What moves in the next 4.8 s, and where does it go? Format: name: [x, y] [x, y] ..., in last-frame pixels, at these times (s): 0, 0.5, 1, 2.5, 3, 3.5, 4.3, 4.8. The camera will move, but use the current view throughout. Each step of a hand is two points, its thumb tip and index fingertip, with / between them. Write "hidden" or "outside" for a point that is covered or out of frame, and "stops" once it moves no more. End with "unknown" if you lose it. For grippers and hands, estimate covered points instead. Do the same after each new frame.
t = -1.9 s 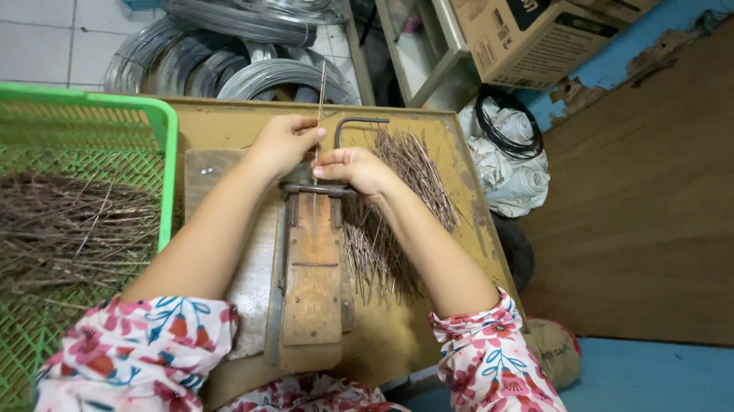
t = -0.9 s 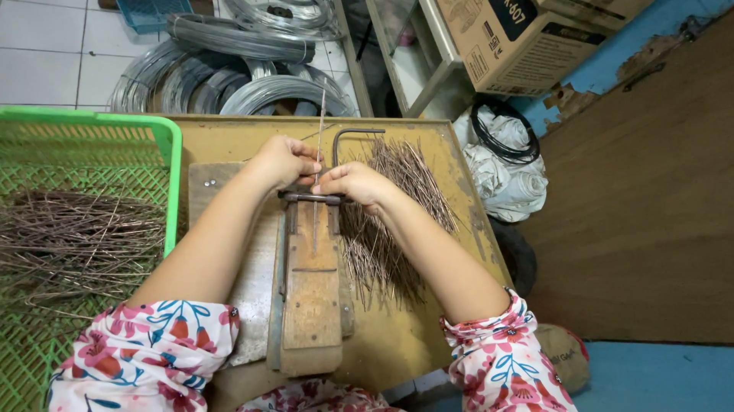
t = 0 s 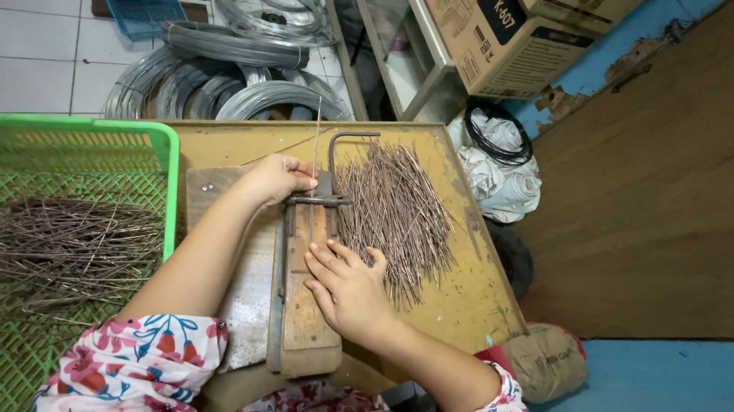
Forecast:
thin copper wire strands: [314, 174] [313, 172] [306, 169] [294, 164] [274, 215] stops
L-shaped metal bender lever: [333, 144] [333, 144] [333, 144] [331, 98] [344, 58] [376, 106] [381, 125] [384, 299]
left hand: [317, 186]/[318, 179] [317, 152]/[313, 146] [317, 147]/[313, 139] [320, 144]/[319, 134] [289, 133]/[331, 169] [283, 140]/[323, 167] [294, 152]/[320, 171] [300, 151]/[322, 168]
right hand: [309, 282]/[305, 259] [307, 276]/[302, 257] [308, 272]/[300, 254] [320, 161]/[340, 177] [338, 153]/[335, 173] [334, 162]/[341, 175] [332, 188]/[340, 179] [334, 202]/[340, 206]

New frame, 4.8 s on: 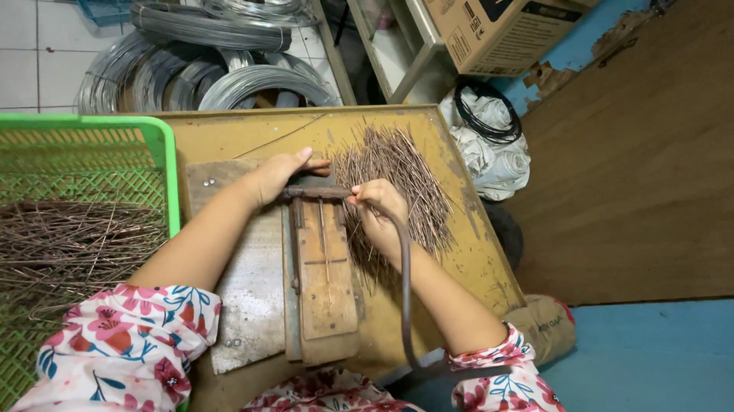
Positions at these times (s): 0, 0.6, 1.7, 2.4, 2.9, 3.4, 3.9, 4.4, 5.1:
thin copper wire strands: [323, 229] [323, 229] [321, 230] [294, 212] [323, 234] [320, 231] [318, 201] [316, 158] [299, 235]
L-shaped metal bender lever: [406, 292] [396, 315] [374, 96] [343, 54] [342, 49] [332, 133] stops
left hand: [313, 148]/[334, 163] [314, 151]/[334, 164] [325, 216]/[324, 231] [291, 195]/[299, 204] [322, 213]/[332, 221] [314, 215]/[327, 221] [307, 182]/[318, 186] [297, 156]/[308, 160] [283, 234]/[296, 237]
right hand: [349, 198]/[355, 202] [350, 201]/[357, 206] [343, 175]/[352, 162] [340, 164]/[344, 167] [336, 156]/[339, 157] [345, 170]/[348, 188] [338, 176]/[337, 158] [312, 131]/[309, 116] [312, 218]/[304, 199]

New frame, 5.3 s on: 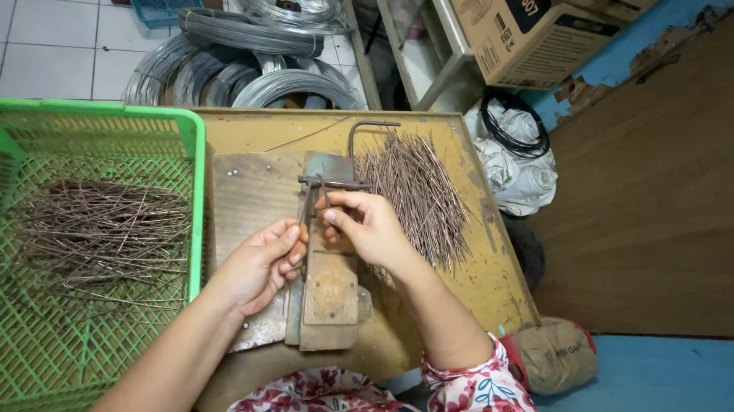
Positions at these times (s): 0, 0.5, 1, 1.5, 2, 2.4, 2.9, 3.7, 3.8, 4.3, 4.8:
thin copper wire strands: [303, 217] [214, 198] hidden hidden hidden hidden hidden hidden hidden hidden hidden
left hand: [297, 229]/[309, 231] [210, 196]/[221, 199] [90, 249]/[114, 251] [226, 231]/[193, 214] [440, 240]/[419, 198] [435, 216]/[420, 192] [431, 232]/[420, 201] [460, 195]/[460, 183] [462, 202]/[460, 189] stops
right hand: [325, 214]/[318, 201] [277, 242]/[274, 220] [173, 208]/[170, 206] [227, 250]/[211, 195] [427, 216]/[447, 201] [429, 225]/[439, 207] [426, 228]/[433, 213] [467, 187]/[473, 177] [467, 186]/[475, 177] [467, 186]/[477, 176] [471, 181]/[483, 171]

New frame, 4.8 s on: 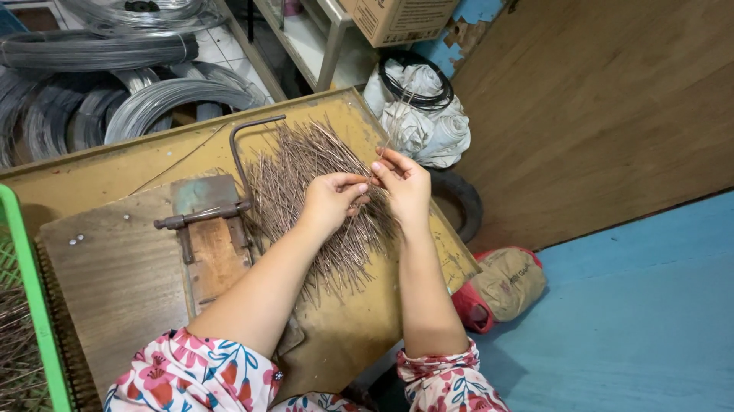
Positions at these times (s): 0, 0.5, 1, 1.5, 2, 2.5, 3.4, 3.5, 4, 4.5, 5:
thin copper wire strands: [374, 172] [372, 170] [361, 153] [356, 149] [350, 144] [343, 144] [370, 147] [356, 140] [227, 123] [210, 131] [222, 128]
left hand: [366, 185]/[364, 177] [364, 185]/[364, 175] [356, 179]/[357, 167] [353, 175]/[355, 162] [349, 171]/[349, 160] [346, 167]/[345, 158] [357, 177]/[343, 141] [338, 177]/[321, 134] [236, 235]/[230, 212] [226, 265]/[218, 239] [199, 271]/[192, 246]
right hand: [372, 162]/[382, 147] [373, 155]/[383, 141] [371, 164]/[380, 147] [347, 220]/[353, 208] [354, 216]/[355, 205] [346, 227]/[353, 208] [358, 177]/[363, 163] [338, 175]/[341, 159] [224, 147]/[229, 137] [208, 142]/[208, 124] [219, 145]/[220, 134]

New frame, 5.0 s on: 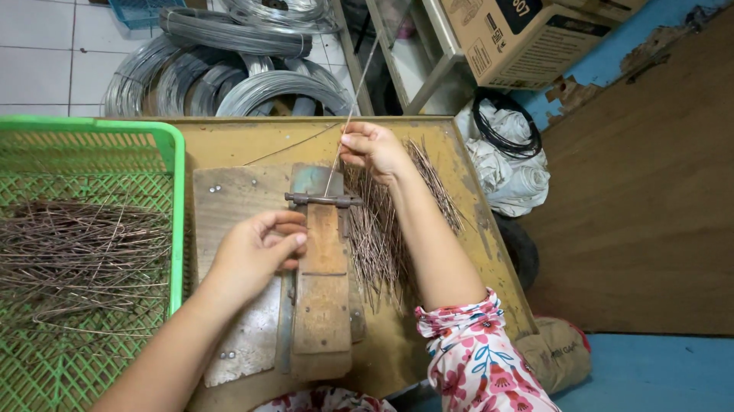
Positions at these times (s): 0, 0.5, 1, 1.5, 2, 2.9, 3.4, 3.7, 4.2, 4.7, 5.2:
thin copper wire strands: [347, 124] [321, 156] [328, 166] [326, 171] [323, 175] [314, 173] [318, 174] stops
left hand: [304, 240]/[301, 217] [313, 232]/[269, 186] [322, 237]/[274, 178] [321, 250]/[272, 186] [323, 258]/[273, 196] [321, 252]/[273, 199] [321, 256]/[276, 200] [322, 266]/[275, 203] stops
right hand: [341, 137]/[343, 128] [317, 169]/[317, 160] [322, 183]/[324, 174] [320, 180]/[324, 182] [322, 165]/[323, 160] [308, 168]/[311, 164] [311, 173]/[316, 166] stops

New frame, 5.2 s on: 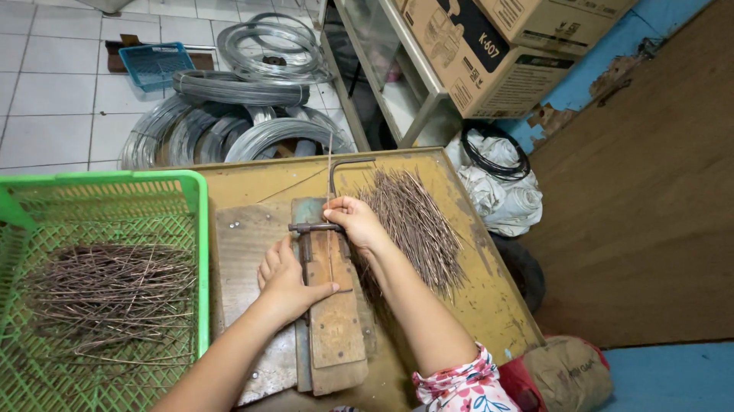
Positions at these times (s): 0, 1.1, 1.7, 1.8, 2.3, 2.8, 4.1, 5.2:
L-shaped metal bender lever: [333, 172] [333, 172] [335, 172] [336, 172] [334, 142] [336, 130] [366, 125] [401, 317]
thin copper wire strands: [329, 208] [327, 207] [327, 208] [327, 209] [330, 210] [330, 205] [327, 239] [327, 239]
left hand: [338, 292]/[287, 237] [331, 184]/[329, 173] [333, 184]/[331, 174] [333, 184]/[331, 173] [334, 186]/[332, 173] [335, 184]/[332, 168] [290, 149]/[330, 180] [301, 155]/[326, 178]
right hand: [323, 212]/[326, 203] [322, 210]/[323, 203] [346, 213]/[350, 219] [347, 213]/[351, 217] [342, 189]/[345, 203] [330, 194]/[349, 200] [350, 181]/[349, 178] [358, 227]/[360, 229]

